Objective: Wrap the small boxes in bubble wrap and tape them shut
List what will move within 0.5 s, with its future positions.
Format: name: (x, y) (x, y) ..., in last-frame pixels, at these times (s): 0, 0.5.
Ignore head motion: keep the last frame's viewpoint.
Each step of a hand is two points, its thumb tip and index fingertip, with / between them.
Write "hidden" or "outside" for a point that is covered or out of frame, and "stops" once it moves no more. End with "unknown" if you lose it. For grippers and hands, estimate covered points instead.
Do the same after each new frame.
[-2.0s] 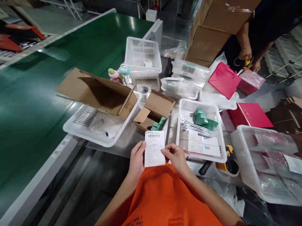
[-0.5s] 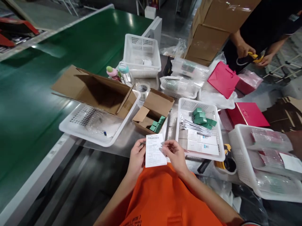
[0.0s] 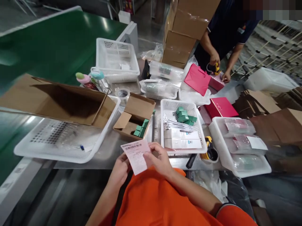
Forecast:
white shipping label: (137, 156) (145, 152)
right hand: (145, 152)/(148, 152) (158, 131)/(159, 125)

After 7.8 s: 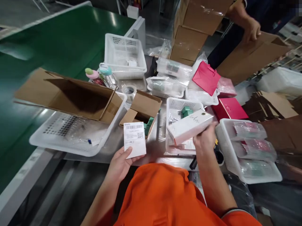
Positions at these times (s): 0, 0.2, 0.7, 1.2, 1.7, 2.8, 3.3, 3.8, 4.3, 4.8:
white shipping label: (134, 139) (133, 140) (140, 138) (143, 134) (142, 138) (155, 130) (155, 133) (153, 136) (132, 145) (117, 138)
long white product box: (190, 126) (191, 121) (189, 127) (184, 133) (191, 138) (173, 139) stops
left hand: (135, 145)/(136, 139) (134, 144)/(133, 139) (140, 142)/(140, 136) (142, 144)/(142, 135) (141, 145)/(141, 137) (156, 137)/(155, 132) (155, 142)/(156, 134) (151, 148)/(153, 138) (131, 152)/(128, 149) (126, 143)/(124, 139)
right hand: (211, 118)/(203, 116) (206, 120)/(210, 113) (192, 126)/(198, 123) (183, 135)/(188, 130) (182, 137)/(185, 129) (178, 134)/(178, 129) (175, 134)/(178, 129) (175, 134)/(178, 128) stops

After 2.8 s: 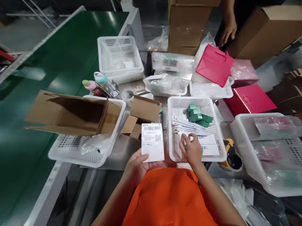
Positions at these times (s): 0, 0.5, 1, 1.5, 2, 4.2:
white shipping label: (152, 142) (150, 148) (146, 155) (133, 157) (119, 148) (126, 145)
small open cardboard box: (141, 116) (141, 116) (141, 116) (141, 116) (141, 116) (140, 110)
bunch of small green boxes: (145, 136) (145, 136) (145, 136) (145, 136) (145, 136) (153, 119)
left hand: (152, 153)/(154, 143) (148, 161)/(153, 146) (143, 169)/(149, 153) (132, 164)/(130, 159) (128, 153)/(127, 147) (150, 126)/(149, 117)
right hand: (182, 140)/(182, 134) (179, 140)/(182, 133) (179, 140)/(182, 132) (181, 144)/(183, 134) (180, 142)/(184, 132) (209, 121)/(213, 117)

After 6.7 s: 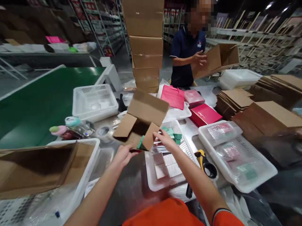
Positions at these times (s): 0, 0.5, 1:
small open cardboard box: (141, 122) (149, 121) (156, 120)
bunch of small green boxes: (142, 143) (152, 137) (159, 132)

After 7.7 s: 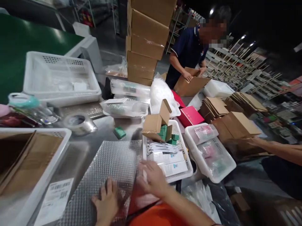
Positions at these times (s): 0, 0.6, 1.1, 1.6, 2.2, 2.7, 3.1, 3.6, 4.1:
long white product box: (155, 162) (157, 166) (179, 147) (105, 177) (111, 165) (112, 160) (113, 156) (115, 154) (114, 157)
bubble wrap sheet: (106, 182) (100, 200) outside outside outside outside outside outside outside
left hand: (114, 202)/(114, 184) (119, 204)/(124, 174) (108, 200)/(111, 185) (107, 206)/(104, 190) stops
right hand: (139, 178)/(136, 166) (149, 160)/(156, 148) (190, 152)/(191, 142) (109, 184)/(116, 174) (117, 172)/(119, 165) (116, 168)/(116, 167) (117, 163)/(117, 161) (118, 162)/(117, 160) (117, 165)/(117, 164)

